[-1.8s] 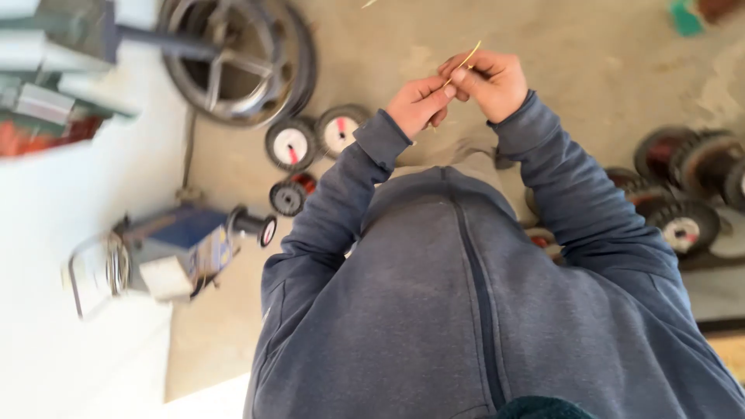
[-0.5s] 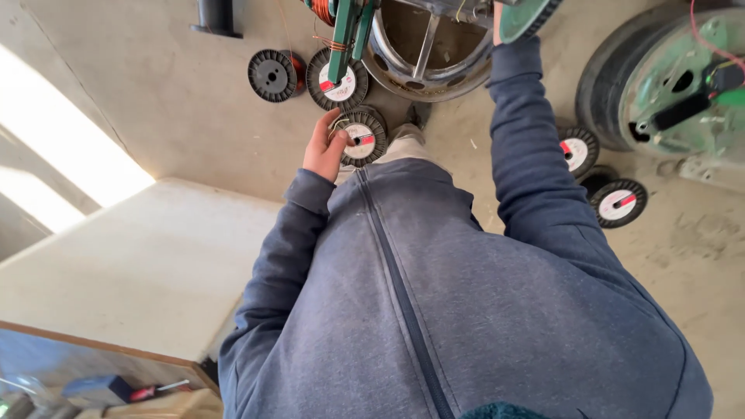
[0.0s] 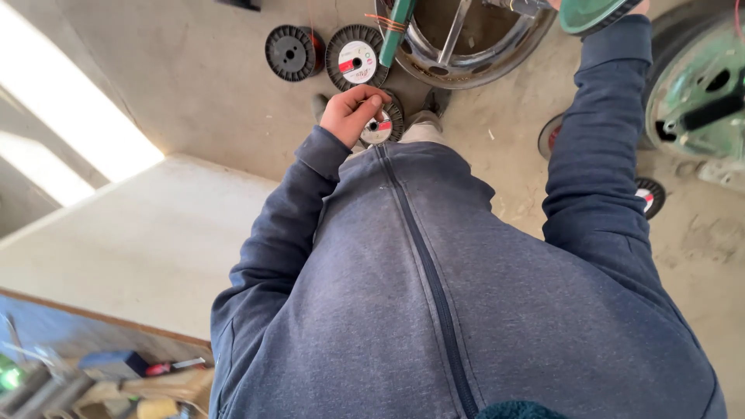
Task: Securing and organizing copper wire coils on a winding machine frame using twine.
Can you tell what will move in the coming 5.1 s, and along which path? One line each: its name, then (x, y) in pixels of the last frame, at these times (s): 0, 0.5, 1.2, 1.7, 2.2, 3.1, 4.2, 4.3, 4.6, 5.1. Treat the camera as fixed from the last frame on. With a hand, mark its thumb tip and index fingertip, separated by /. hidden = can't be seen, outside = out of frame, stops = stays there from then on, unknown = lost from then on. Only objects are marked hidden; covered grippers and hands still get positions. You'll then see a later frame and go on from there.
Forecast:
long yellow twine: hidden (321, 87) (321, 91) (320, 80) (325, 85) (329, 85) (336, 95) (338, 98) (332, 88) (332, 93)
left hand: (375, 100)/(385, 101) (316, 88)/(336, 65) (307, 90)/(320, 84) (311, 83)/(314, 76) (317, 81)/(319, 83) (318, 83)/(318, 90) (321, 93)/(326, 100) (324, 96)/(328, 102) (320, 91)/(327, 101) (321, 95)/(321, 89)

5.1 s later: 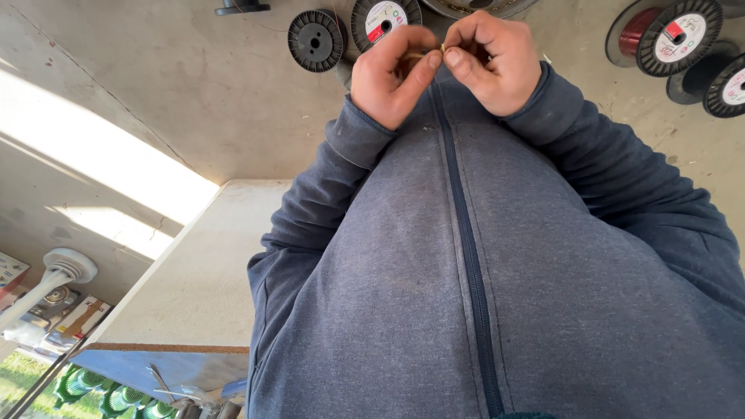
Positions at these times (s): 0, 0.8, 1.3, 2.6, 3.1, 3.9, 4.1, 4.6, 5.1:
right hand: (449, 55)/(453, 48) (462, 47)/(453, 45) (461, 46)/(454, 46) (450, 47)/(446, 44) (452, 45)/(449, 46) (448, 51)/(451, 47) stops

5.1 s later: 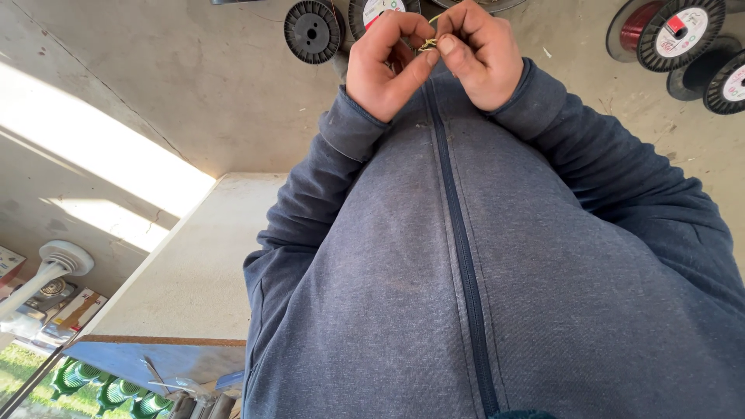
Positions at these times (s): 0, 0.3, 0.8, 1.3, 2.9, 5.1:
long yellow twine: (428, 44) (427, 46) (421, 28) (309, 31) hidden hidden
left hand: (430, 53)/(425, 34) (421, 48)/(420, 41) (385, 42)/(387, 37) (133, 53)/(117, 27) (368, 125)/(404, 81) outside
right hand: (444, 43)/(446, 42) (441, 45)/(443, 41) (466, 5)/(459, 18) (455, 13)/(447, 18) (433, 140)/outside unknown

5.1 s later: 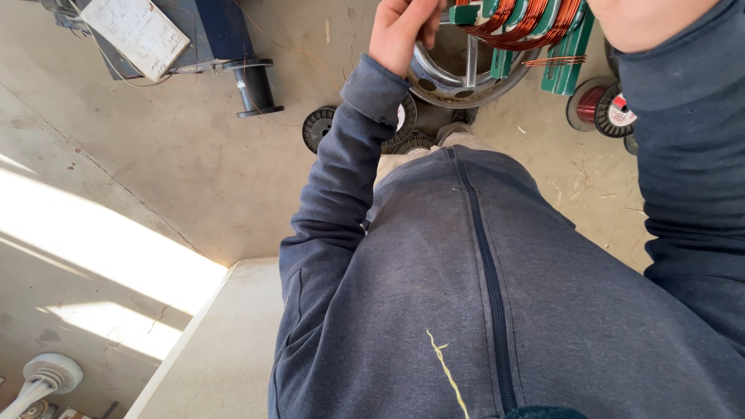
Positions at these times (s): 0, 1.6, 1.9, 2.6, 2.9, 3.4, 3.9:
short yellow twine piece: hidden outside (491, 32) hidden hidden hidden hidden
green winding frame with copper coils: (524, 23) outside outside outside (505, 2) (518, 12) outside
left hand: outside/(439, 11) outside (480, 32)/(485, 22) outside outside outside outside

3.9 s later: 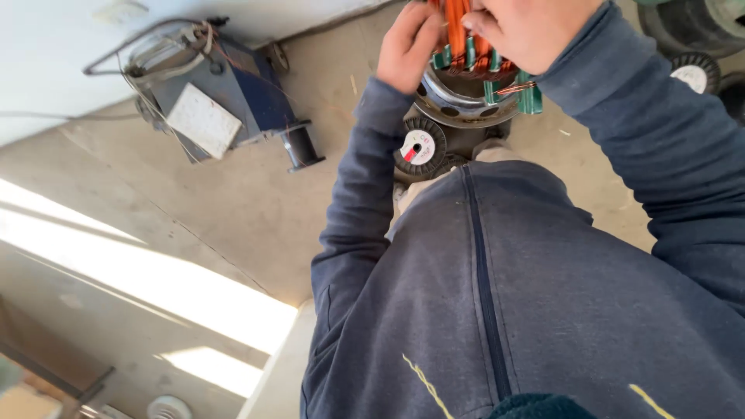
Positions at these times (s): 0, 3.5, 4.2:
green winding frame with copper coils: (471, 35) (481, 40) (476, 11)
left hand: (431, 25)/(437, 21) outside/(443, 11) (447, 37)/(445, 9)

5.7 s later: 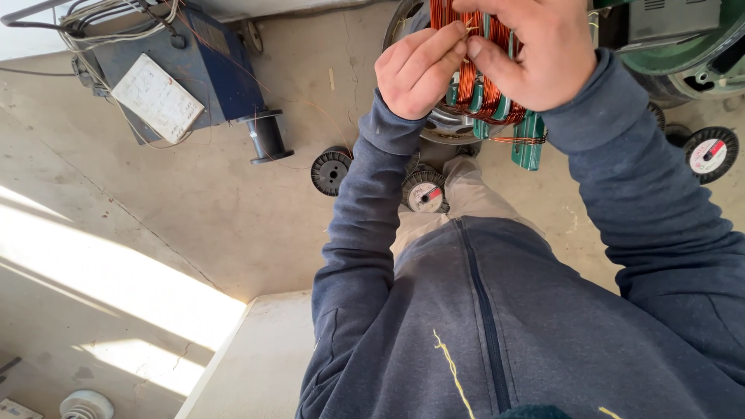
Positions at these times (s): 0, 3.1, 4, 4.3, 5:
green winding frame with copper coils: (489, 64) (486, 19) (469, 46) (502, 24) (494, 31)
left hand: (457, 46)/(457, 41) outside (466, 57)/(465, 44) (500, 73)/(510, 39) (497, 76)/(500, 66)
right hand: (486, 41)/(473, 13) (491, 38)/(476, 21) (493, 33)/(466, 17) (480, 34)/(452, 16) (468, 43)/(442, 27)

